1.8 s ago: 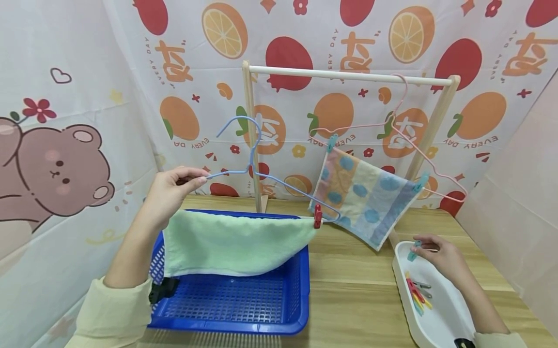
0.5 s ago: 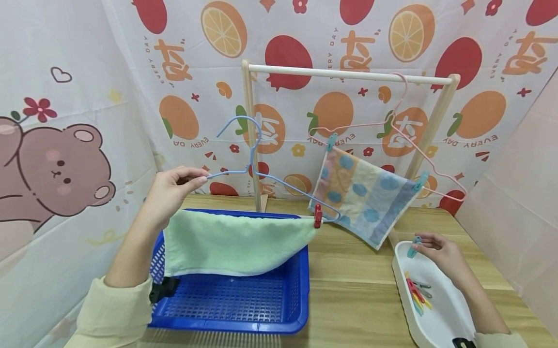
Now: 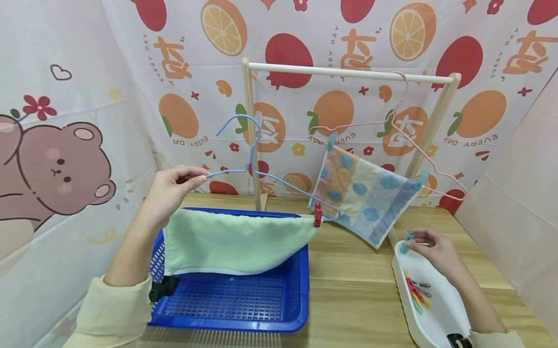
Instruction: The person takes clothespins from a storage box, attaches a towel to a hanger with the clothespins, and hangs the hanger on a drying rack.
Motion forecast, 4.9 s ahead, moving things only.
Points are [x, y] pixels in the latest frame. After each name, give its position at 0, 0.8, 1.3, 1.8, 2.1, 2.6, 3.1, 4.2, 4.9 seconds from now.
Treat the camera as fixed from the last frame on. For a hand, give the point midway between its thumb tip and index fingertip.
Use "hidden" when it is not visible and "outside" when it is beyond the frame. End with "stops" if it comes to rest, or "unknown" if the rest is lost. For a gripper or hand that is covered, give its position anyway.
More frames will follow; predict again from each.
light green towel: [234, 242] [233, 243] [233, 245] [231, 245] [231, 246] [233, 246] [241, 243] [245, 241] [246, 242]
teal clothespin: [407, 244] [382, 236] [366, 232] [347, 228] [333, 228] [322, 229] [321, 227] [289, 215] [276, 211]
red clothespin: [317, 215] [317, 212] [317, 212] [314, 213] [314, 213] [316, 208] [323, 198] [329, 196] [329, 199]
right hand: [395, 237] [367, 231] [352, 227] [335, 223] [320, 225] [309, 224] [308, 222] [277, 217] [265, 210]

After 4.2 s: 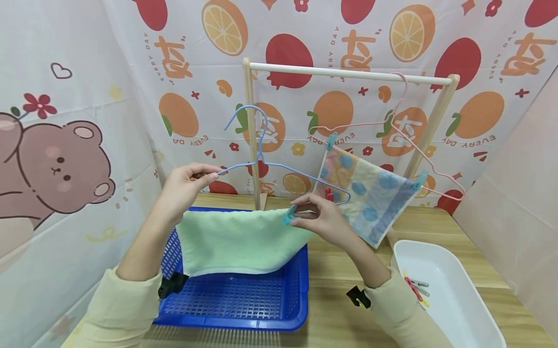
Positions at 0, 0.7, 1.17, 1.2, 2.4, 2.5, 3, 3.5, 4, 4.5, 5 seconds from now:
blue wire hanger: [260, 162] [259, 163] [260, 163] [260, 163] [260, 164] [260, 164] [260, 166] [261, 167] [264, 163] [269, 161] [272, 160]
teal clothespin: [289, 215] [277, 210] [267, 207] [266, 207] [253, 205] [256, 204] [256, 201] [258, 199] [261, 194] [266, 189] [268, 188]
left hand: [202, 173] [201, 173] [201, 173] [201, 173] [201, 178] [201, 178] [200, 178] [191, 191] [187, 186] [179, 187] [174, 189]
right hand: [277, 216] [265, 210] [255, 207] [254, 207] [241, 203] [243, 201] [247, 197] [249, 195] [253, 191] [259, 185] [261, 184]

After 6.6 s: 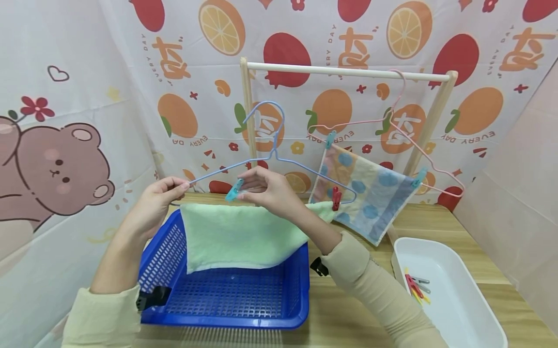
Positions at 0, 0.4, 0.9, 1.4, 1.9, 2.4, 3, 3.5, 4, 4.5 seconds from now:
teal clothespin: [235, 190] [230, 189] [219, 188] [208, 190] [193, 198] [190, 201] [186, 201] [186, 201] [182, 202] [181, 203]
right hand: [223, 189] [218, 187] [206, 187] [195, 189] [178, 195] [171, 194] [168, 196] [175, 198] [290, 176] [333, 197]

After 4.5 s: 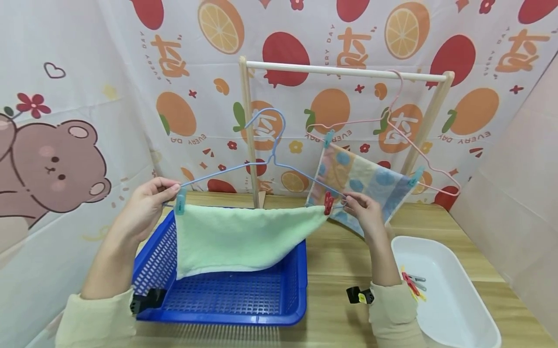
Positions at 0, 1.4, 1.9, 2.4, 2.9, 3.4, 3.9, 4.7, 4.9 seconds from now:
blue wire hanger: [272, 161] [274, 147] [279, 138] [294, 129] [322, 123] [356, 123] [369, 119] [364, 104] [363, 97]
light green towel: [246, 238] [258, 224] [261, 221] [275, 214] [295, 207] [326, 209] [343, 203] [344, 191] [343, 188]
teal clothespin: [180, 201] [187, 187] [192, 179] [205, 169] [224, 161] [259, 159] [279, 149] [282, 136] [281, 132]
red clothespin: [329, 203] [342, 196] [348, 193] [362, 188] [386, 187] [418, 192] [432, 193] [428, 179] [427, 171]
left hand: [164, 187] [156, 183] [157, 176] [172, 165] [191, 157] [227, 155] [249, 148] [253, 137] [251, 133]
right hand: [331, 195] [347, 191] [354, 188] [372, 185] [398, 185] [434, 192] [452, 196] [450, 182] [450, 173]

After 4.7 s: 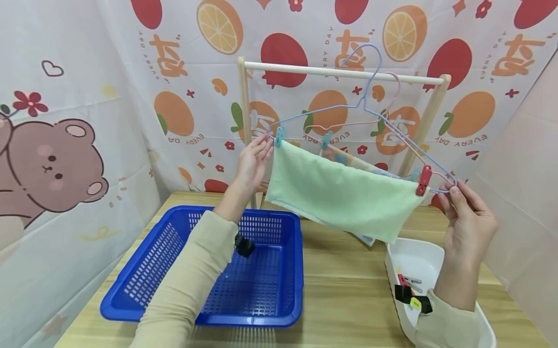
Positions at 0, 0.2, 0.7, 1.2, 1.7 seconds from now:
blue wire hanger: [362, 105] [361, 99] [358, 96] [347, 111] hidden
red clothespin: [424, 181] [423, 173] [422, 164] [410, 173] hidden
right hand: [446, 184] [446, 175] [445, 165] [430, 173] unknown

